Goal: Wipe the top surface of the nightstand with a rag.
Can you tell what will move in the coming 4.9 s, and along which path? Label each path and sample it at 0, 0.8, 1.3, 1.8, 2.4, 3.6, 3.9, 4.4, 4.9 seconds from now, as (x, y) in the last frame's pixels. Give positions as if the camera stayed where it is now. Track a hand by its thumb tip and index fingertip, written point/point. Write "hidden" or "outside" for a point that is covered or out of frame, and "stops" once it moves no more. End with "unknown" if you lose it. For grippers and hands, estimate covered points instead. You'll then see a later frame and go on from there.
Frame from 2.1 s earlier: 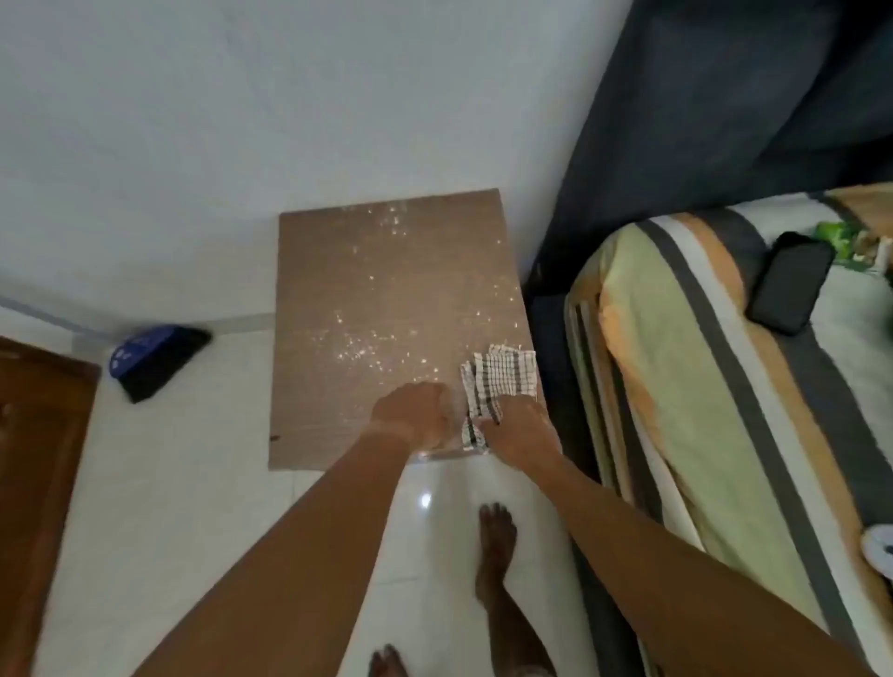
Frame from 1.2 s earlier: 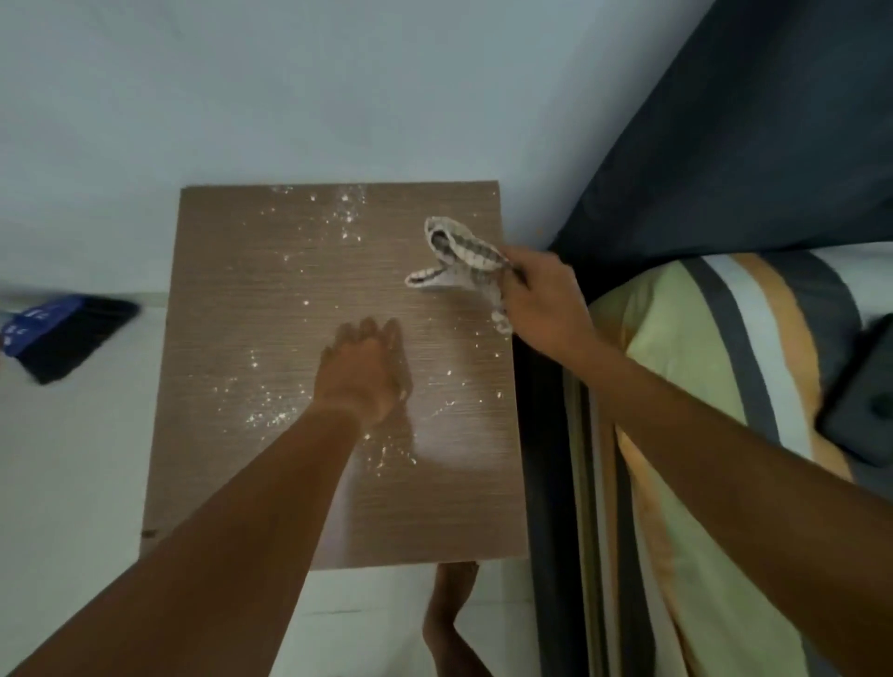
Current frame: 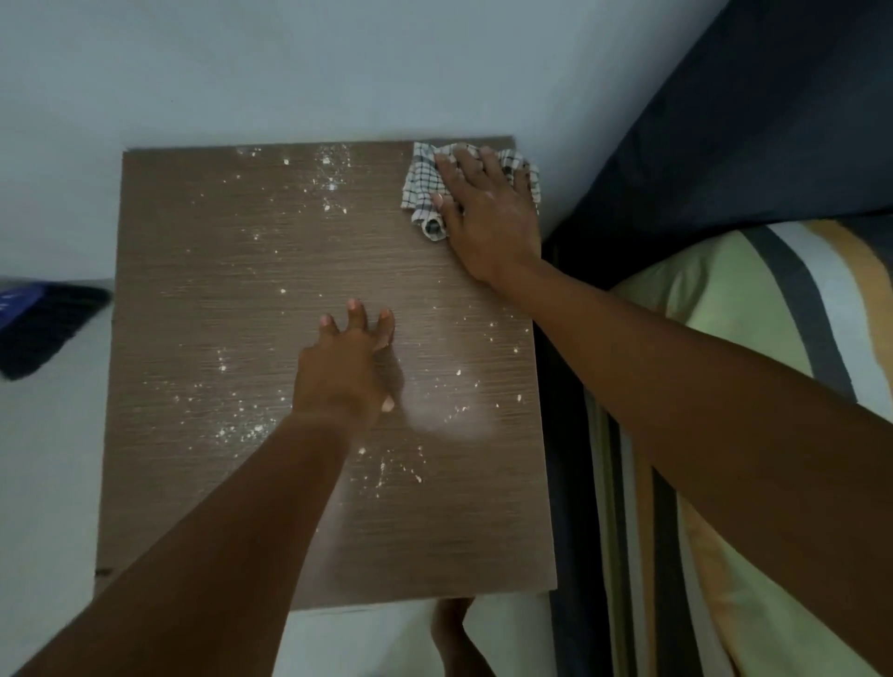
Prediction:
checkered rag: (453, 179) (463, 575) (442, 575) (460, 496) (388, 141) (379, 418) (369, 564) (329, 636) (303, 215)
left hand: (383, 403)/(385, 303) (397, 541)/(380, 492) (395, 531)/(383, 483) (386, 527)/(365, 476) (358, 352)/(355, 279) (304, 437)/(315, 395) (319, 516)/(317, 453) (310, 505)/(316, 459) (251, 354)/(245, 324)
right hand: (445, 196)/(447, 156) (497, 606)/(466, 569) (459, 621)/(433, 560) (469, 503)/(457, 497) (412, 142)/(387, 132) (374, 452)/(363, 399) (371, 600)/(358, 545) (347, 643)/(333, 618) (310, 194)/(326, 247)

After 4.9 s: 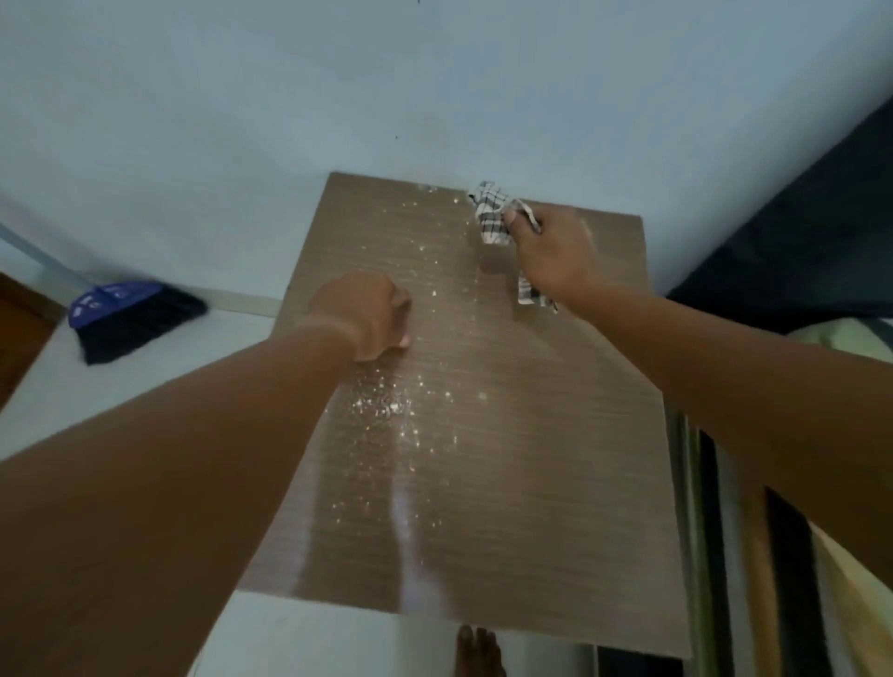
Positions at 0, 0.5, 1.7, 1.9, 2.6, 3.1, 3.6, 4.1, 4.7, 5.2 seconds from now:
checkered rag: (502, 223) (427, 199) (375, 629) (357, 642) (425, 239) (371, 190) (383, 251) (315, 531) (252, 623) (349, 227)
left hand: (410, 335)/(404, 313) (408, 336)/(406, 294) (355, 513)/(352, 460) (350, 509)/(351, 450) (327, 322)/(330, 313) (340, 314)/(342, 294) (339, 304)/(343, 292) (261, 457)/(273, 418) (261, 457)/(276, 426) (292, 313)/(291, 296)
right hand: (511, 209)/(515, 251) (431, 194)/(435, 198) (401, 663)/(384, 612) (379, 659)/(371, 636) (424, 209)/(404, 211) (384, 195)/(369, 177) (377, 266)/(368, 238) (314, 565)/(292, 515) (304, 625)/(264, 578) (358, 217)/(332, 215)

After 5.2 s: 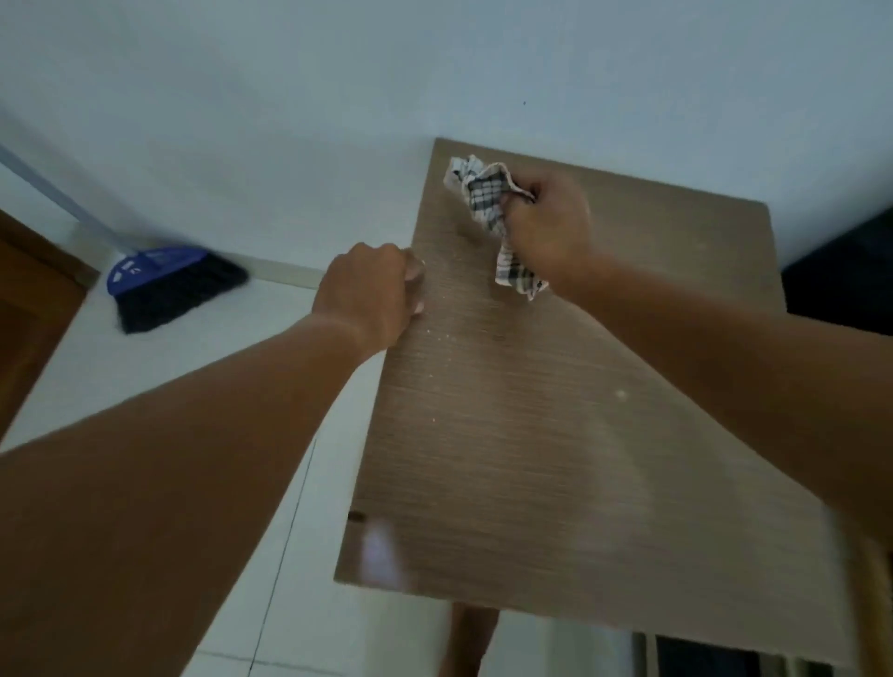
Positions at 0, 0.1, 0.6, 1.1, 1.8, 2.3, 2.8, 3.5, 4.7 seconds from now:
checkered rag: (494, 207) (495, 148) (440, 158) (427, 320) (424, 563) (488, 588) (373, 543) (480, 458) (392, 507)
left hand: (424, 300)/(415, 279) (432, 296)/(428, 273) (435, 304)/(427, 266) (377, 410)/(373, 393) (334, 575)/(348, 561) (345, 581)/(346, 556) (276, 569)/(324, 565) (420, 548)/(402, 514) (331, 584)/(342, 558)
right hand: (507, 196)/(477, 192) (517, 144)/(479, 131) (437, 162)/(422, 144) (404, 343)/(378, 315) (441, 604)/(392, 565) (487, 633)/(455, 577) (352, 598)/(319, 560) (454, 487)/(441, 432) (337, 560)/(324, 500)

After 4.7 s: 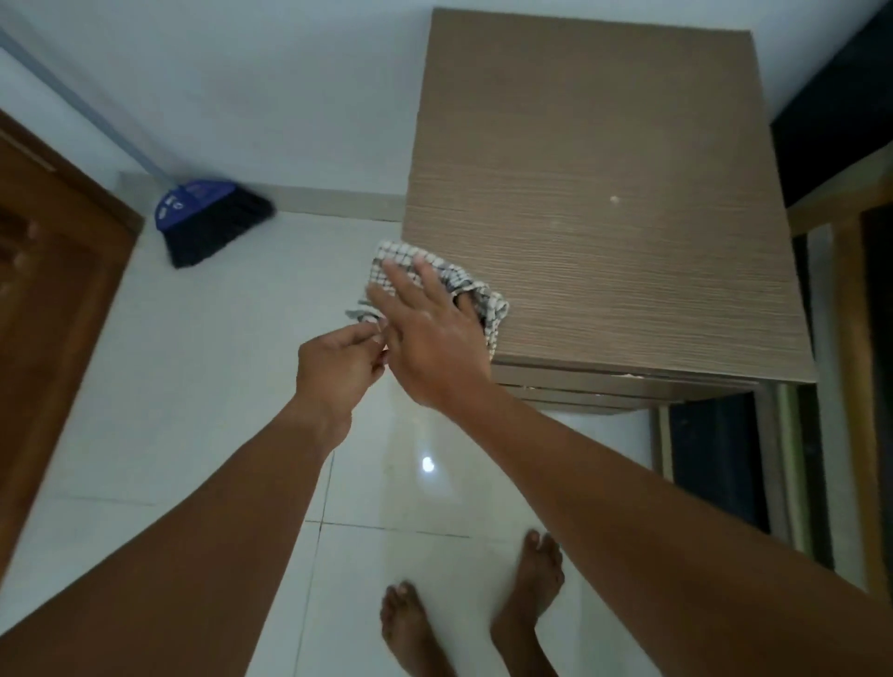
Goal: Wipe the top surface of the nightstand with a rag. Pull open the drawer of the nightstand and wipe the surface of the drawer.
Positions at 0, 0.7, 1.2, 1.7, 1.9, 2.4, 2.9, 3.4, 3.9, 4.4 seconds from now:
checkered rag: (426, 283) (483, 329) (542, 349) (751, 381) (765, 392) (619, 446) (756, 441) (698, 444) (725, 461) (655, 450)
upper wooden drawer: (572, 381) (572, 381) (572, 381) (560, 434) (560, 438) (573, 511) (556, 492) (556, 491) (552, 484) (551, 467)
left hand: (384, 342)/(390, 330) (404, 338)/(399, 326) (493, 390)/(490, 360) (613, 392)/(613, 378) (621, 397)/(619, 375) (584, 441)/(590, 463) (587, 446)/(586, 428) (594, 451)/(586, 431) (591, 455)/(587, 434) (580, 441)/(583, 434)
right hand: (387, 321)/(371, 283) (456, 364)/(433, 318) (496, 359)/(497, 334) (715, 370)/(739, 357) (776, 406)/(808, 381) (608, 453)/(608, 429) (764, 456)/(745, 440) (737, 462)/(716, 433) (744, 485)/(730, 455) (624, 442)/(620, 422)

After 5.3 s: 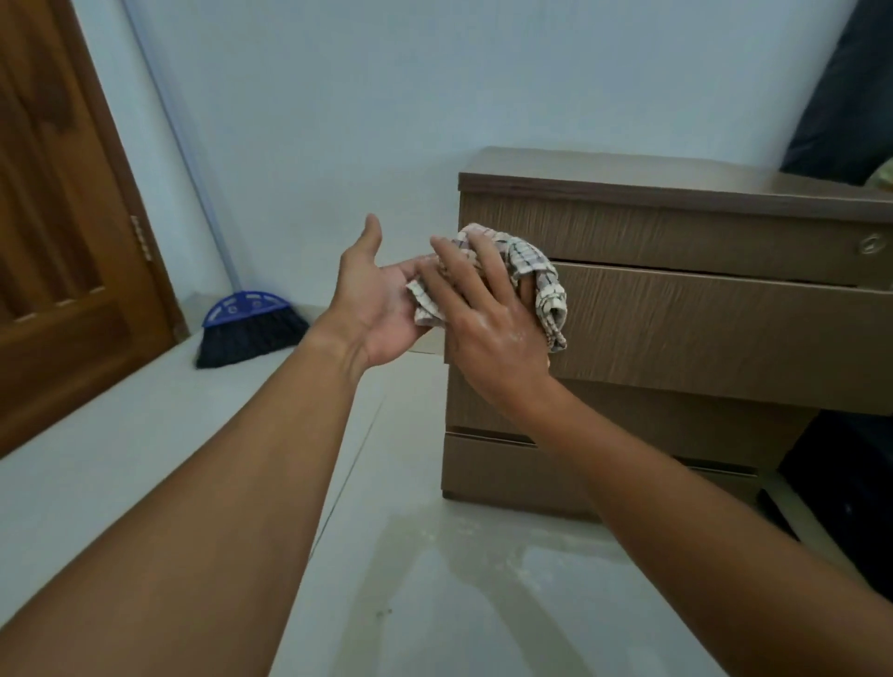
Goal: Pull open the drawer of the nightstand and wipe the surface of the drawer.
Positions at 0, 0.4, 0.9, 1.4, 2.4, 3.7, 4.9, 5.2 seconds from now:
checkered rag: (500, 276) (543, 361) (617, 281) (793, 287) (849, 398) (727, 367) (809, 473) (724, 451)
upper wooden drawer: (684, 335) (671, 335) (708, 335) (678, 330) (672, 315) (656, 310) stops
left hand: (381, 217)/(471, 260) (474, 258)/(478, 257) (523, 237)/(521, 270) (654, 260)/(650, 273) (703, 262)/(691, 255) (598, 370)/(603, 367) (636, 386)/(613, 382) (638, 385)/(614, 380)
right hand: (463, 302)/(437, 258) (545, 390)/(496, 365) (566, 301)/(556, 255) (745, 265)/(745, 291) outside/(857, 384) (724, 393)/(727, 381) (795, 477)/(825, 486) (692, 444)/(743, 456)

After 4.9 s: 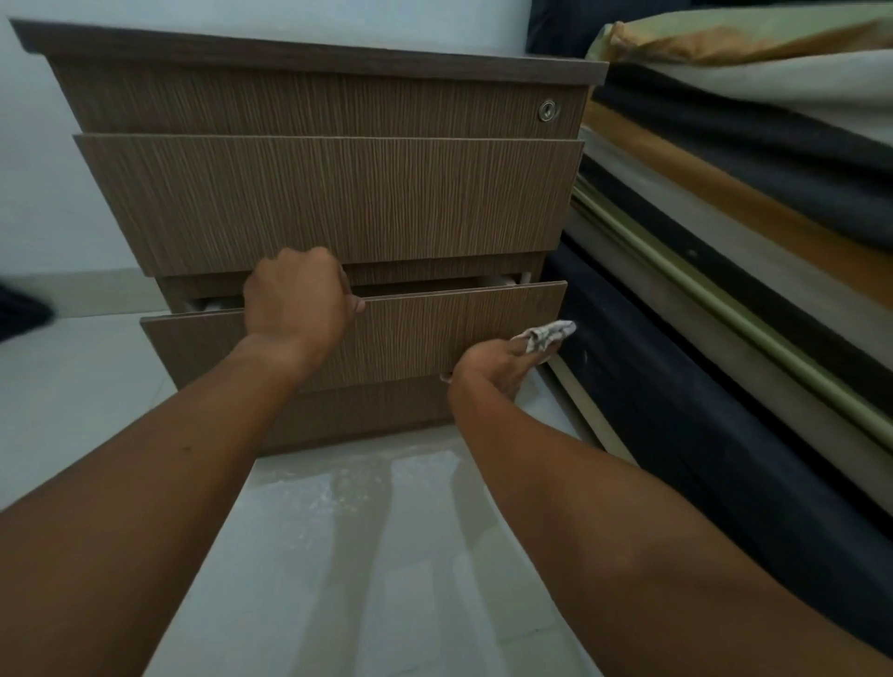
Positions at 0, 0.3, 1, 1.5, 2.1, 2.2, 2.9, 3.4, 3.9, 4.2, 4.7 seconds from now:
checkered rag: (541, 338) (472, 337) (571, 303) (514, 288) (280, 306) (267, 306) (458, 271) (404, 301) (221, 320) (330, 374) (251, 356)
left hand: (365, 292)/(347, 293) (368, 290)/(348, 290) (365, 289)/(346, 289) (358, 287)/(344, 286) (144, 296)/(165, 296) (125, 301)/(159, 297) (282, 290)/(276, 296) (231, 285)/(216, 292) (87, 263)/(165, 313) (176, 310)/(182, 309) (177, 304)/(177, 305)
right hand: (530, 345)/(555, 346) (444, 338)/(489, 337) (565, 315)/(565, 312) (461, 287)/(458, 286) (193, 315)/(196, 317) (175, 320)/(169, 312) (452, 270)/(449, 272) (348, 312)/(343, 287) (217, 376)/(158, 343) (336, 396)/(293, 383) (259, 397)/(201, 375)

